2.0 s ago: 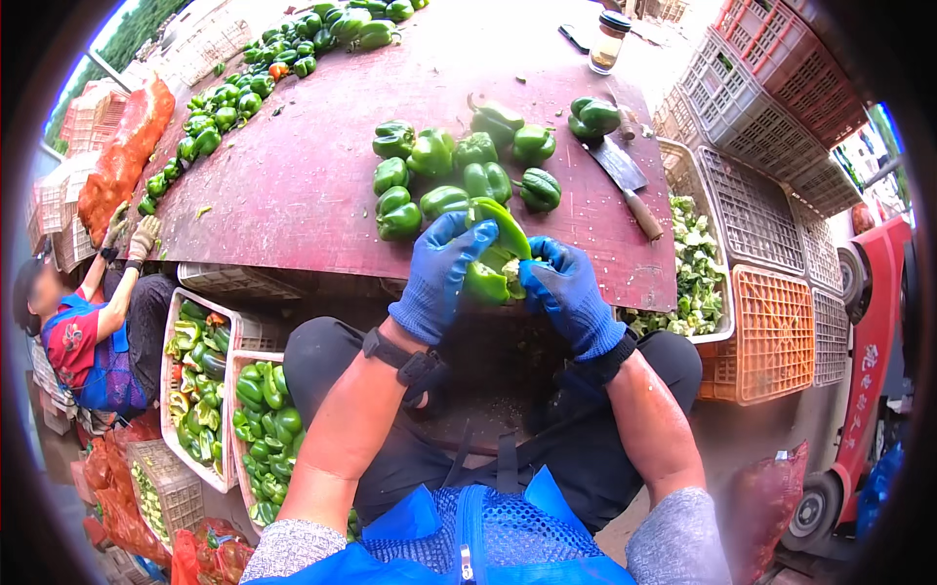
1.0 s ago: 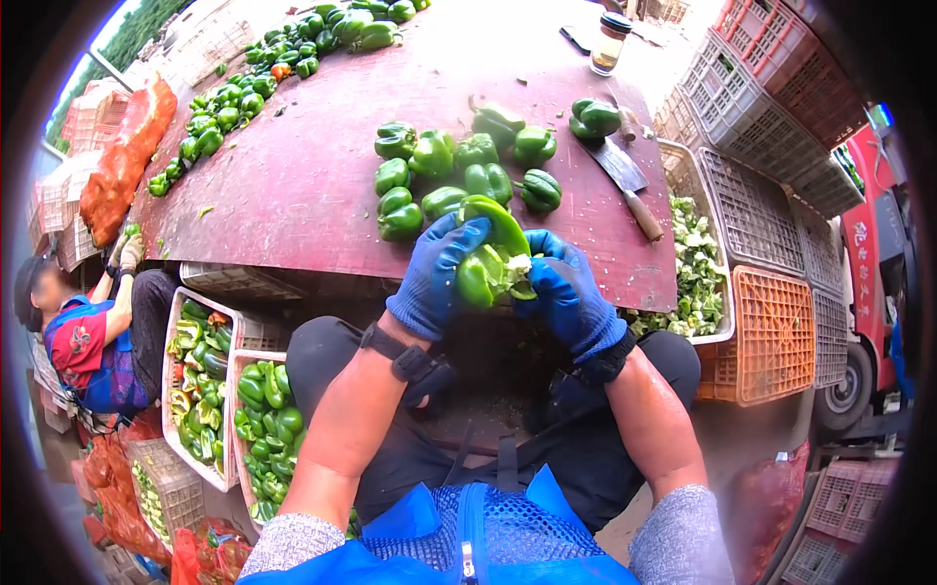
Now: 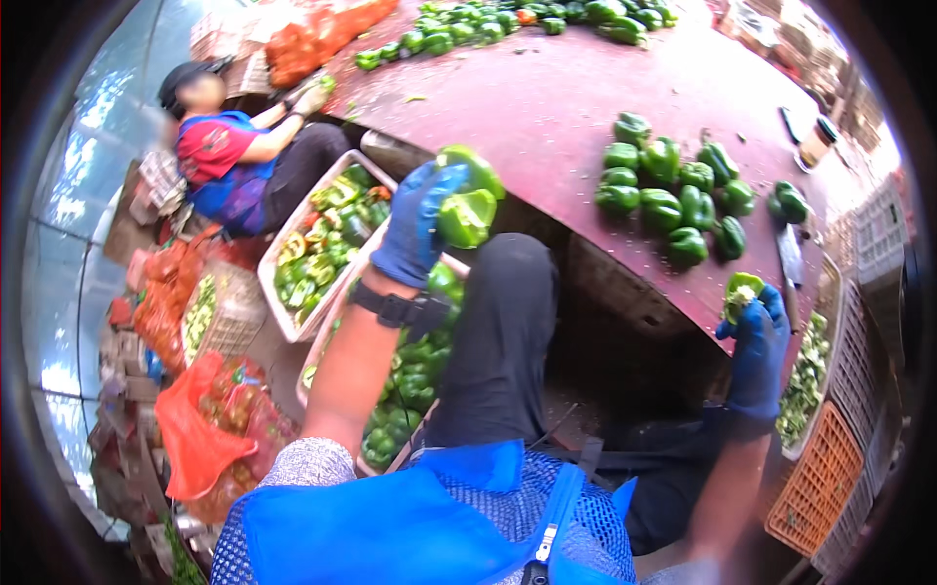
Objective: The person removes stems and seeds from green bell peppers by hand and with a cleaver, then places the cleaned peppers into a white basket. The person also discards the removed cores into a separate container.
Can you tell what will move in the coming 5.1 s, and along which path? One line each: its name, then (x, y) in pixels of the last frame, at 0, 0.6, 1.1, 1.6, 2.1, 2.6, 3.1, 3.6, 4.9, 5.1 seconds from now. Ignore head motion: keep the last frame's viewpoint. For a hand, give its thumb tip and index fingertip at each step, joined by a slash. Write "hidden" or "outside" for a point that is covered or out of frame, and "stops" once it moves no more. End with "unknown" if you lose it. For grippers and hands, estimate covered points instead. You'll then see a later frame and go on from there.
torn green bell pepper: (468, 197) (314, 327) hidden hidden hidden hidden hidden hidden hidden hidden
pepper top with seed core: (742, 295) (723, 281) (705, 287) (688, 286) (699, 276) (695, 285) (683, 299) (680, 291) (683, 299) (688, 293)
left hand: (469, 196)/(472, 179) (319, 324)/(320, 326) (372, 360)/(357, 344) (369, 289)/(367, 270) (658, 280)/(664, 248) (697, 277)/(698, 270) (698, 279)/(693, 281) (689, 274)/(694, 275) (692, 272)/(687, 285) (693, 265)/(692, 280)
right hand: (753, 298)/(742, 283) (732, 285)/(721, 275) (708, 291)/(698, 283) (686, 282)/(683, 279) (701, 286)/(697, 267) (692, 289)/(694, 278) (681, 301)/(681, 289) (688, 299)/(688, 284) (687, 303)/(689, 281) (689, 296)/(689, 276)

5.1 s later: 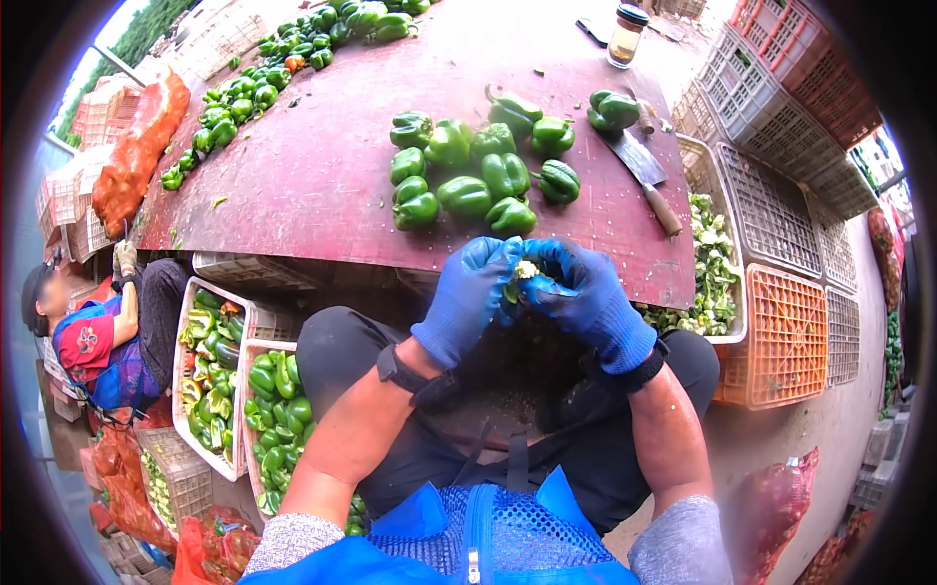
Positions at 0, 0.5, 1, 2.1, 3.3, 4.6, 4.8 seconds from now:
pepper top with seed core: (521, 275) (517, 271) (519, 274) (527, 275) (539, 255) hidden hidden
left hand: (514, 243)/(522, 258) (504, 240)/(515, 249) (510, 247)/(516, 253) (524, 241)/(529, 242) (542, 269)/(540, 263) (528, 271)/(537, 282) (524, 258)/(540, 269)
right hand: (522, 280)/(515, 256) (529, 267)/(517, 257) (520, 273)/(512, 258) (525, 274)/(521, 258) (555, 256)/(543, 250) (614, 129)/(609, 86) (606, 125)/(605, 87)

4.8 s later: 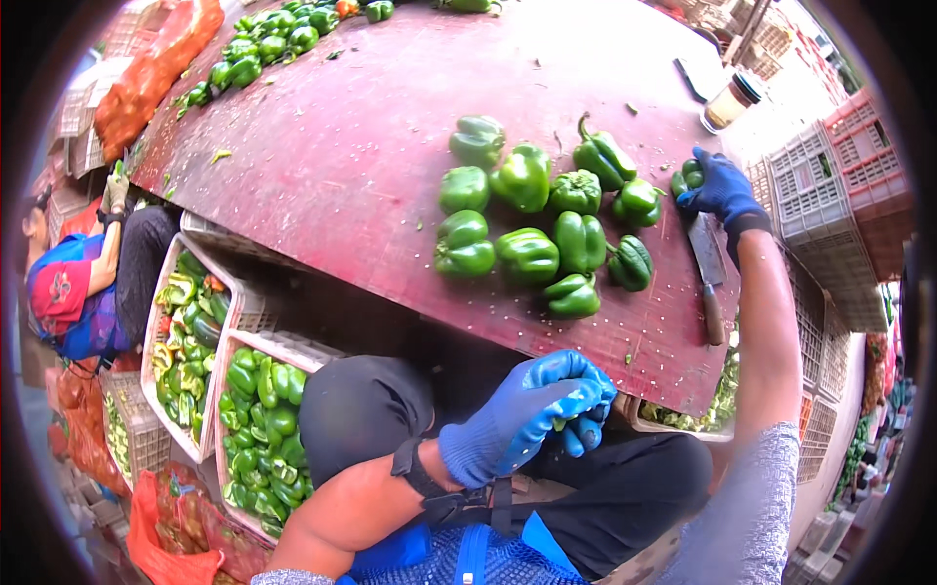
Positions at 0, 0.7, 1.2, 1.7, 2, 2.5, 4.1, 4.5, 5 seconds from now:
large green bell pepper: (688, 181) (729, 187) (690, 293) (670, 353) (612, 417) (562, 449) (605, 404) stops
left hand: (594, 387)/(602, 395) (612, 354)/(614, 369) (223, 425)/(228, 417) (218, 436)/(225, 416) (344, 474)/(357, 414) (560, 439)/(589, 414) (594, 399)/(612, 393) (600, 387)/(616, 384) (593, 383)/(604, 384)
right hand: (683, 194)/(694, 150) (715, 189)/(726, 169) (691, 305)/(703, 250) (671, 373)/(682, 308) (611, 450)/(640, 356) (555, 459)/(585, 396) (607, 394)/(609, 357) (612, 384)/(613, 356) (629, 377)/(622, 352)

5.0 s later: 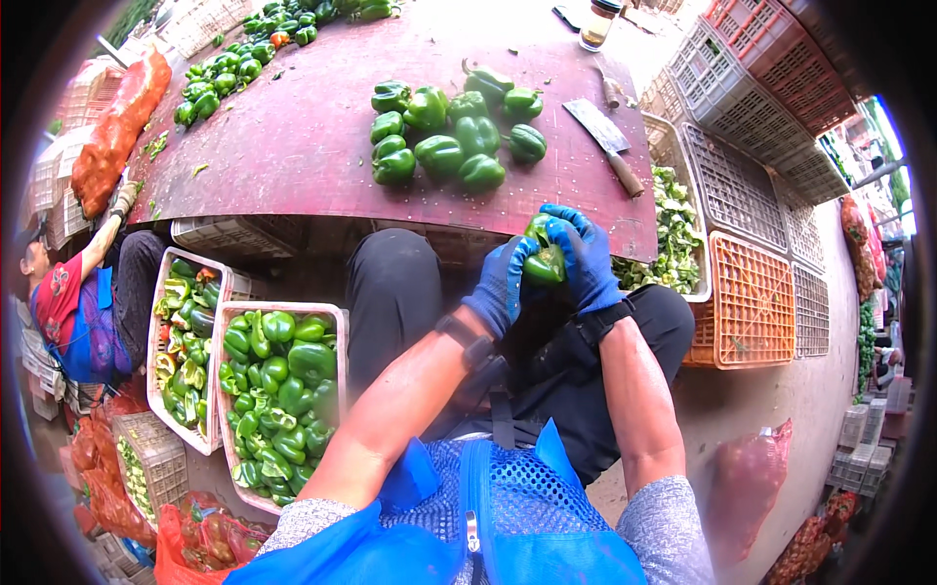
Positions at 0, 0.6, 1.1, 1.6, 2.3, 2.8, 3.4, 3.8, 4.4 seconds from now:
large green bell pepper: (545, 252) (549, 246) (550, 243) (540, 240) (349, 404) (268, 479) (283, 484) (281, 472) (297, 459)
hollow green pepper half: hidden hidden (569, 216) (559, 206) (379, 295) (280, 338) (307, 397) (286, 400) (286, 400)
left hand: (528, 245)/(541, 247) (526, 246)/(541, 244) (532, 255)/(534, 228) (530, 271)/(517, 222) (334, 426)/(342, 349) (265, 493)/(253, 460) (283, 498)/(266, 471) (285, 485)/(263, 452) (294, 458)/(285, 428)
right hand: (552, 223)/(544, 212) (560, 212)/(548, 209) (592, 197)/(568, 194) (593, 185)/(554, 181) (380, 243)/(327, 267) (248, 332)/(252, 322) (336, 431)/(306, 408) (307, 440)/(283, 404) (315, 462)/(301, 432)

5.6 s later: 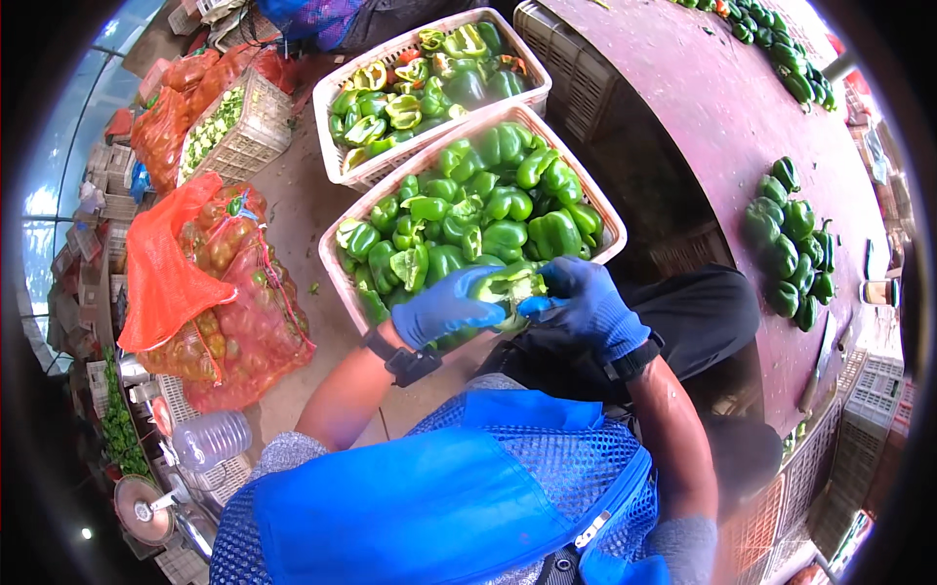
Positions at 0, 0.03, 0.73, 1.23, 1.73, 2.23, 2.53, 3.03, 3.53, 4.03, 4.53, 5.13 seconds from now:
large green bell pepper: (508, 292) (509, 293) (520, 279) (514, 284) (486, 277) (495, 287) (496, 276) (499, 271) (507, 257) (520, 260) (492, 269) (353, 260)
pale pepper seed core: hidden hidden hidden hidden hidden hidden hidden hidden hidden hidden (542, 254) (560, 250)
left hand: (502, 311)/(515, 278) (505, 313)/(516, 276) (518, 293)/(515, 263) (509, 294)/(508, 260) (478, 285)/(483, 259) (485, 290)/(500, 270) (486, 280)/(493, 262) (485, 278)/(482, 253) (500, 270)/(486, 247) (515, 278)/(508, 255) (485, 275)/(475, 251) (361, 271)/(349, 260)
right hand: (526, 316)/(539, 285) (526, 316)/(539, 287) (523, 287)/(540, 287) (538, 263)/(544, 285) (519, 279)/(536, 237) (513, 301)/(522, 281) (532, 269)/(537, 256) (505, 302)/(524, 258) (514, 281)/(544, 246) (519, 274)/(550, 250) (526, 259)/(537, 257) (546, 253)/(552, 254)

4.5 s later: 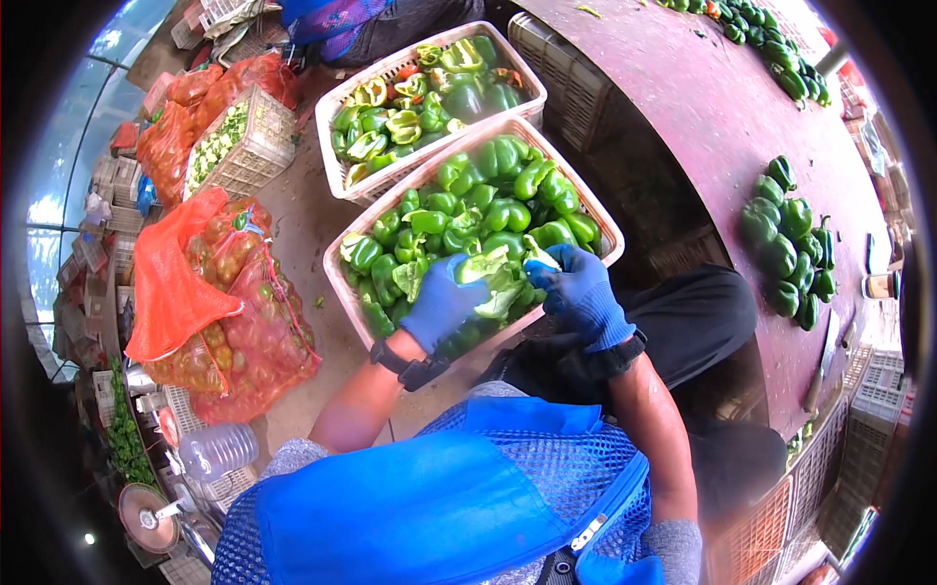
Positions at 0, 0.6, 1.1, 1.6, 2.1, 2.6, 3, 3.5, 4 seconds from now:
large green bell pepper: (490, 281) (355, 275) (362, 266) (358, 259) hidden hidden hidden hidden hidden
small dark green bell pepper: (808, 312) (808, 312) (808, 312) (808, 312) (808, 312) (808, 312) (806, 307) (810, 337) (776, 352)
pale pepper seed core: (539, 265) (556, 259) (558, 259) (554, 248) (837, 347) (847, 423) hidden hidden hidden
left hand: (484, 287)/(474, 263) (364, 285)/(352, 274) (375, 294)/(352, 285) (372, 287)/(352, 280) (516, 224)/(510, 200) (764, 313)/(775, 275) (745, 375)/(748, 344) (765, 334)/(764, 299) (761, 343)/(766, 325)
right hand: (523, 270)/(535, 268) (542, 263)/(549, 264) (542, 263)/(553, 262) (574, 236)/(550, 251) (850, 360)/(838, 340) (860, 435)/(859, 450) (800, 306)/(810, 313) (790, 340)/(809, 326) (748, 353)/(771, 331)

